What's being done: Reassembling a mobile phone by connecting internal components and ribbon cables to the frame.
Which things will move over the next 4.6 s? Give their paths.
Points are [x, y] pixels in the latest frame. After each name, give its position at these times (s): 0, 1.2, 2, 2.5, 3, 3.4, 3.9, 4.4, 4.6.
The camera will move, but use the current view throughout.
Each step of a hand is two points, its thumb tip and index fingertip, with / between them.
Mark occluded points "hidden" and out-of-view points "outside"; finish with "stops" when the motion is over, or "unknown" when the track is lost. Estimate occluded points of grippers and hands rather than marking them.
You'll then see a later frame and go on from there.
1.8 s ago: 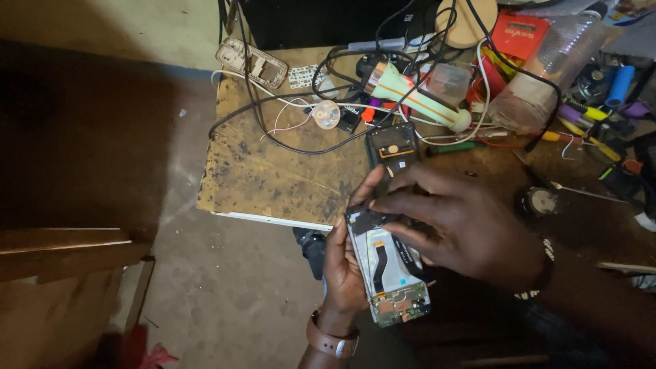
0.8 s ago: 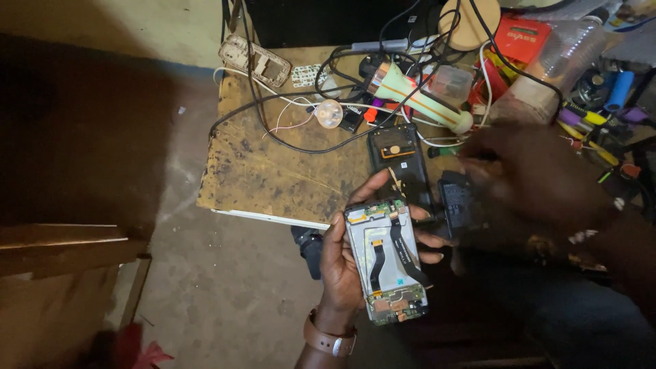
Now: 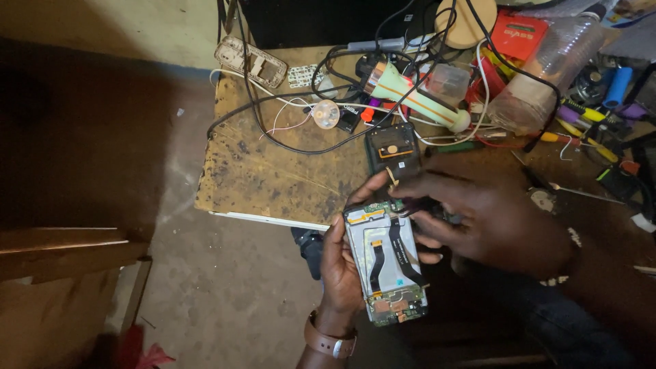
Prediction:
black tweezers: [428, 208] [404, 235] [407, 231] [411, 234] [409, 225] [403, 235] [412, 234] [423, 253] [461, 325]
left hand: [340, 218]/[383, 174] [337, 214]/[382, 188] [340, 214]/[387, 190] [342, 216]/[391, 191] [342, 215]/[387, 188] [343, 217]/[387, 193] [342, 215]/[388, 191] [335, 209]/[395, 190] [331, 205]/[400, 187]
right hand: [411, 216]/[397, 198] [401, 238]/[402, 222] [407, 242]/[406, 225] [407, 237]/[413, 227] [413, 236]/[403, 212] [409, 241]/[401, 223] [411, 234]/[416, 223] [417, 260]/[416, 253] [440, 334]/[445, 326]

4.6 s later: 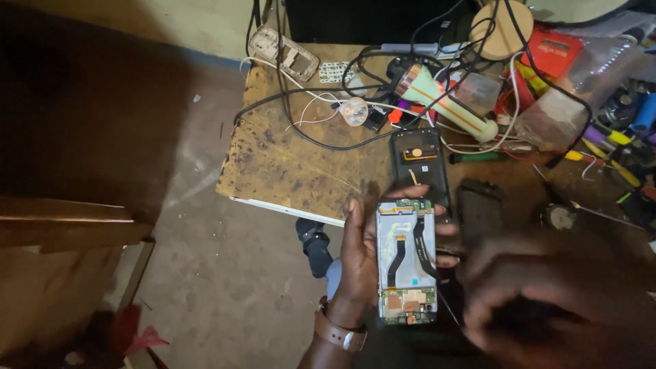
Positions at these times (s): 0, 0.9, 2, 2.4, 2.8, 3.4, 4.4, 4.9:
opened smartphone frame with ribbon cables: [407, 261] [418, 273] [412, 272] [412, 273] [415, 273] [416, 272] [417, 273] [417, 267]
black tweezers: [490, 326] [446, 246] [444, 255] [443, 256] [449, 243] [447, 240] [469, 209] [460, 209]
left hand: [355, 200]/[424, 188] [415, 242]/[436, 204] [389, 247]/[388, 225] [387, 239]/[402, 229] [389, 234]/[423, 203] [400, 230]/[432, 204] [405, 230]/[441, 207] [403, 226]/[427, 200]
right hand: [467, 333]/[473, 326] [443, 245]/[443, 227] [444, 263]/[441, 246] [438, 261]/[441, 247] [447, 249]/[445, 233] [443, 247]/[445, 238] [454, 237]/[450, 212] [428, 238]/[439, 213]

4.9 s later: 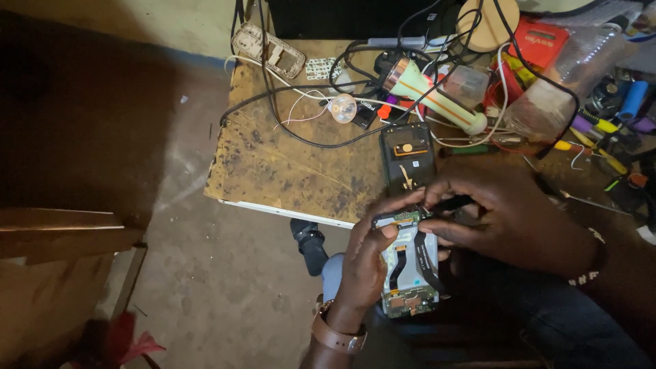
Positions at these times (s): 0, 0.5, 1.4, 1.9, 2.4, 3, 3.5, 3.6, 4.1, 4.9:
opened smartphone frame with ribbon cables: [409, 263] [410, 262] [387, 241] stops
black tweezers: [451, 204] [453, 203] [420, 228] [419, 229] [420, 230] [420, 229] [419, 231] [418, 231] [418, 232] [418, 238]
left hand: [394, 223]/[418, 195] [407, 221]/[419, 199] [370, 209]/[380, 185] [371, 210]/[381, 185] [373, 210]/[382, 185] [374, 212]/[385, 186] [375, 212]/[384, 188] [375, 212]/[386, 186] [374, 213]/[385, 190] [377, 213]/[383, 198]
right hand: [420, 234]/[430, 209] [422, 233]/[429, 208] [401, 235]/[404, 220] [402, 237]/[403, 224] [401, 237]/[404, 225] [401, 237]/[405, 227] [402, 237]/[408, 228] [401, 238]/[406, 228] [399, 236]/[405, 226] [400, 242]/[399, 214]

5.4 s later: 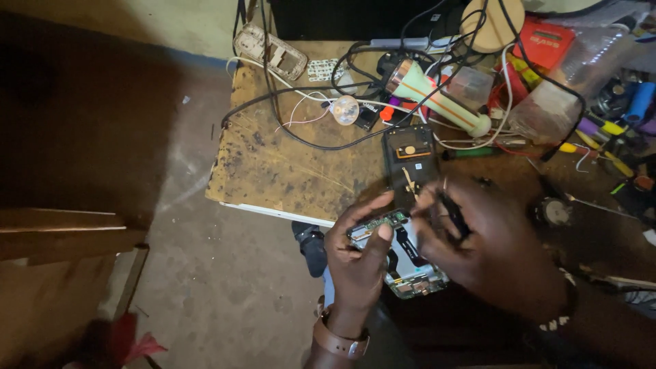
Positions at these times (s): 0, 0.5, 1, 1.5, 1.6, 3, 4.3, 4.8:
left hand: [386, 224]/[388, 200] [397, 229]/[386, 185] [402, 232]/[394, 190] [401, 227]/[399, 189] [398, 228]/[396, 186] [399, 232]/[391, 182] [395, 220]/[390, 194] [394, 220]/[392, 195]
right hand: [414, 226]/[418, 210] [404, 233]/[415, 222] [409, 235]/[424, 226] [410, 229]/[413, 224] [411, 227]/[411, 222] [414, 223]/[421, 221] [425, 228]/[441, 224] [426, 227]/[434, 227]

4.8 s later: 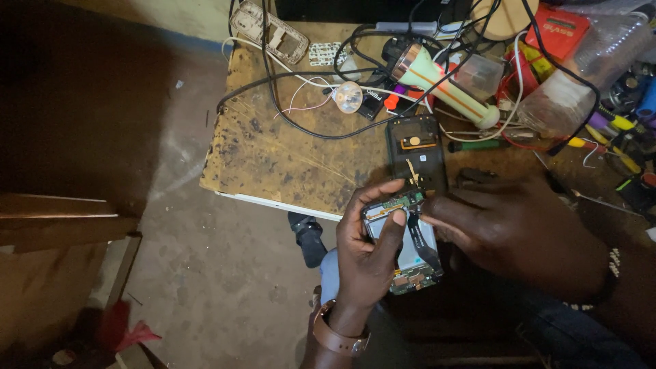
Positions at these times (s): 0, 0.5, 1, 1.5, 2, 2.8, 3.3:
left hand: [399, 212]/[396, 186] [398, 210]/[395, 186] [398, 209]/[396, 187] [397, 210]/[396, 191] [395, 210]/[394, 192] [394, 214]/[394, 192] [381, 218]/[392, 191]

